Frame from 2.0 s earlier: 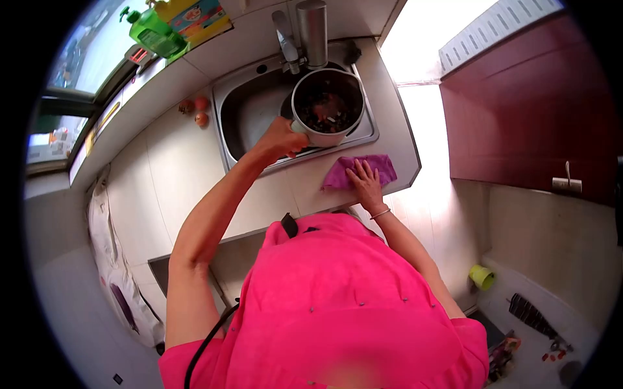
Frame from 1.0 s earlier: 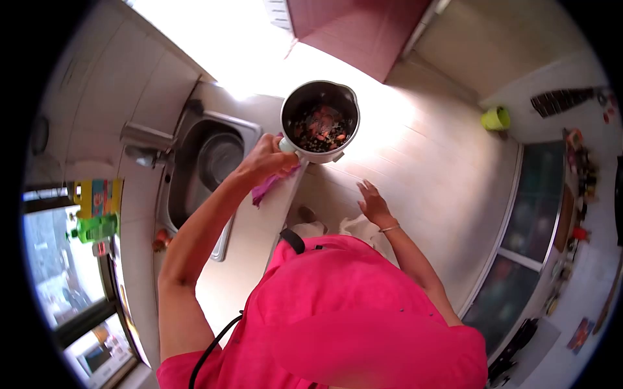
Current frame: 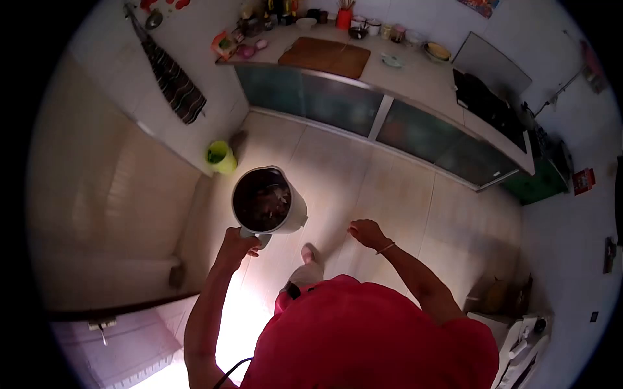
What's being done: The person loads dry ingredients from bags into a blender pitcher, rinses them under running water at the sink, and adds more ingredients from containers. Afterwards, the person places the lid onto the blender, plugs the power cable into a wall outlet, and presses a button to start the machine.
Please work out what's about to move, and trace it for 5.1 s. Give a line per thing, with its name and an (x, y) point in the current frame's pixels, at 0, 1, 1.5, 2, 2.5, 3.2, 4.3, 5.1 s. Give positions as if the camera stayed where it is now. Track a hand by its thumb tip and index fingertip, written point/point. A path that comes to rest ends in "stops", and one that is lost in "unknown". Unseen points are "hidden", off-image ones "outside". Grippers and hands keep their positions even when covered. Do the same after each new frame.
pale green blender pitcher: (269, 202) (325, 41) (325, 25) (328, 19) (328, 17) (324, 16) (355, 19) (364, 23)
metal bowl of dark sauce: (358, 32) (358, 32) (358, 32) (358, 32) (357, 32) (340, 26) (331, 26) (331, 26)
white spoon: hidden (359, 36) (359, 36) (359, 36) (359, 37) (343, 29) (336, 27) (336, 27)
left hand: (257, 240)/(258, 239) (316, 36)/(315, 39) (317, 17)/(317, 19) (322, 13)/(322, 15) (325, 11)/(324, 13) (322, 10)/(319, 11) (348, 10)/(346, 13) (356, 15)/(352, 19)
right hand: (349, 230)/(354, 230) (378, 88)/(379, 92) (369, 47)/(368, 48) (372, 37)/(370, 37) (366, 34)/(366, 35) (349, 26)/(347, 27) (378, 31)/(376, 34) (364, 31)/(365, 34)

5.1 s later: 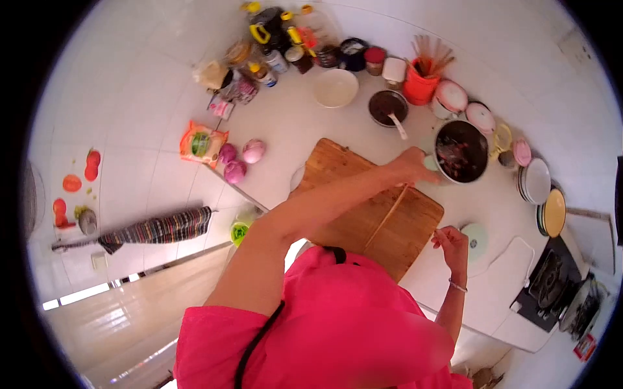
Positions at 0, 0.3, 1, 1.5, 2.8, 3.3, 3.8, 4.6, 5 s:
small clear bag of beige grains: (210, 75) (210, 75) (213, 74) (208, 86) (263, 121) stops
clear jar of mixed beans: (240, 88) (240, 88) (240, 88) (240, 88) (236, 89) (219, 82) (318, 167) (330, 202) (337, 209)
round black jar lid: hidden hidden (230, 76) (230, 76) (226, 80) (206, 75) (301, 161) (315, 199) (336, 213)
left hand: (439, 181)/(430, 167) (416, 166)/(406, 144) (208, 72)/(198, 73) (201, 91)/(196, 90) (229, 88)/(218, 75) (210, 85)/(204, 64) (298, 176)/(308, 142) (320, 217)/(330, 174) (322, 221)/(340, 183)
right hand: (438, 230)/(435, 236) (403, 227)/(401, 240) (302, 180)/(302, 191) (294, 165)/(296, 176) (284, 152)/(287, 164) (290, 156)/(295, 163) (302, 177)/(327, 154) (314, 215)/(323, 185) (331, 222)/(311, 200)

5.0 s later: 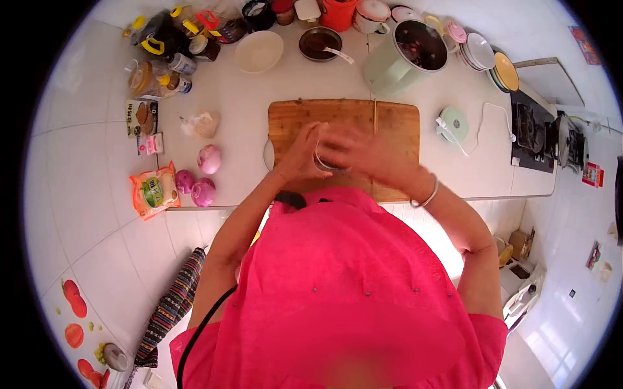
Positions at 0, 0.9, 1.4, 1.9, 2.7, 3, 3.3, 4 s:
clear jar of mixed beans: (331, 156) (343, 150) (345, 148) (342, 149) (344, 150) (341, 149) (335, 145) (330, 141)
round black jar lid: (352, 151) (402, 153) stops
right hand: (351, 160)/(323, 148) (341, 164)/(339, 158) (338, 156)/(335, 152) (333, 158)/(331, 155) (342, 158)/(338, 154) (343, 154)/(338, 153) (346, 151)/(333, 144) (337, 146)/(326, 136)

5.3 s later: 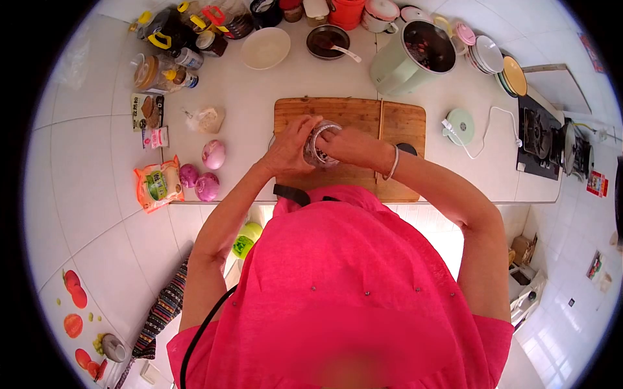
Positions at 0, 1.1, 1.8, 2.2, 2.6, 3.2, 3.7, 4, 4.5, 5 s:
clear jar of mixed beans: (323, 144) (335, 138) (338, 143) (336, 141) (335, 138) (336, 127) (334, 124) (321, 127) (322, 130) (317, 133)
round black jar lid: (406, 151) (406, 151) (406, 151) (406, 151) (406, 151) (406, 151) (406, 151) (401, 155) (394, 147) (316, 128)
small clear measuring cup: hidden (378, 102) (458, 52) (457, 55) (457, 54) (444, 61) (321, 132) (321, 132) (321, 132) hidden
left hand: (316, 164)/(320, 117) (324, 160)/(326, 109) (328, 166)/(330, 115) (325, 164)/(324, 114) (325, 161)/(323, 110) (328, 152)/(322, 101) (328, 149)/(322, 97) (317, 152)/(306, 103) stops
right hand: (332, 152)/(325, 142) (396, 117)/(392, 88) (469, 62)/(469, 39) (467, 64)/(467, 42) (467, 65)/(467, 43) (455, 76)/(455, 49) (362, 129)/(356, 99) (399, 174)/(403, 146) (393, 159)/(403, 134) (328, 148)/(313, 112)

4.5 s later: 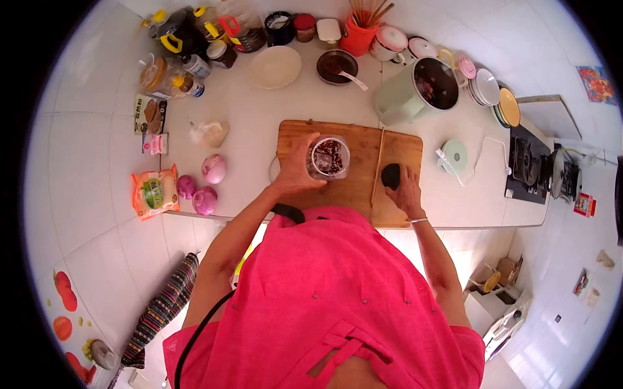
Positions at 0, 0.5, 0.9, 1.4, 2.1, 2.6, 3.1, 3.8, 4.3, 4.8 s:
clear jar of mixed beans: (329, 158) (326, 160) (322, 163) (318, 167) (313, 173) (309, 177) (253, 161) (160, 161) (145, 154) (149, 131)
round black jar lid: (392, 176) (326, 157) (319, 160) (312, 166) (303, 176) (294, 183) (228, 165) (142, 158) (129, 149) (139, 124)
left hand: (324, 180)/(319, 135) (323, 179)/(318, 134) (320, 180)/(313, 137) (326, 176)/(314, 137) (309, 194)/(302, 149) (302, 195)/(293, 153) (254, 182)/(235, 131) (169, 181)/(138, 134) (152, 170)/(125, 133) (153, 140)/(127, 124)
right hand: (391, 187)/(401, 164) (335, 177)/(325, 141) (324, 180)/(315, 143) (308, 159)/(303, 132) (309, 194)/(290, 155) (298, 199)/(283, 162) (242, 184)/(220, 140) (152, 177)/(138, 134) (139, 167)/(123, 134) (153, 150)/(130, 121)

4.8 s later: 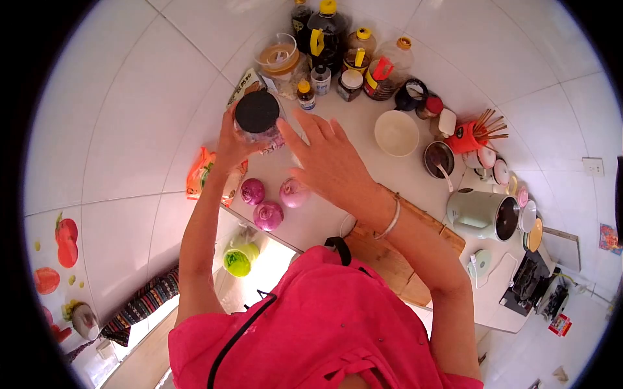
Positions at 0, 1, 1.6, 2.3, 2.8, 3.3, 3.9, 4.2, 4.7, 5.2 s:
clear jar of mixed beans: (258, 123) (265, 101) (284, 108) stops
round black jar lid: (257, 112) (254, 90) (276, 97) stops
white power cable: (503, 258) (503, 258) (503, 258) (503, 258) (510, 264) (511, 276) (521, 280) stops
pale green blender lid: (480, 266) (480, 266) (480, 266) (480, 266) (480, 266) (480, 266) (480, 258) (515, 261) (509, 218) (508, 218)
left hand: (268, 142)/(242, 101) (274, 106)/(234, 100) (323, 117)/(304, 98) (470, 240)/(467, 226) (470, 237)/(468, 228) (485, 239)/(482, 234) (477, 239)/(477, 224) (483, 246)/(484, 228) (495, 221)/(487, 216) (499, 218)/(491, 217)
right hand: (294, 173)/(288, 124) (410, 250)/(419, 232) (474, 268)/(474, 264) (481, 275)/(484, 273) (477, 266)/(480, 265) (461, 283)/(464, 279) (487, 268)/(486, 268) (522, 272)/(521, 271) (525, 231)/(520, 229) (523, 229)/(519, 228)

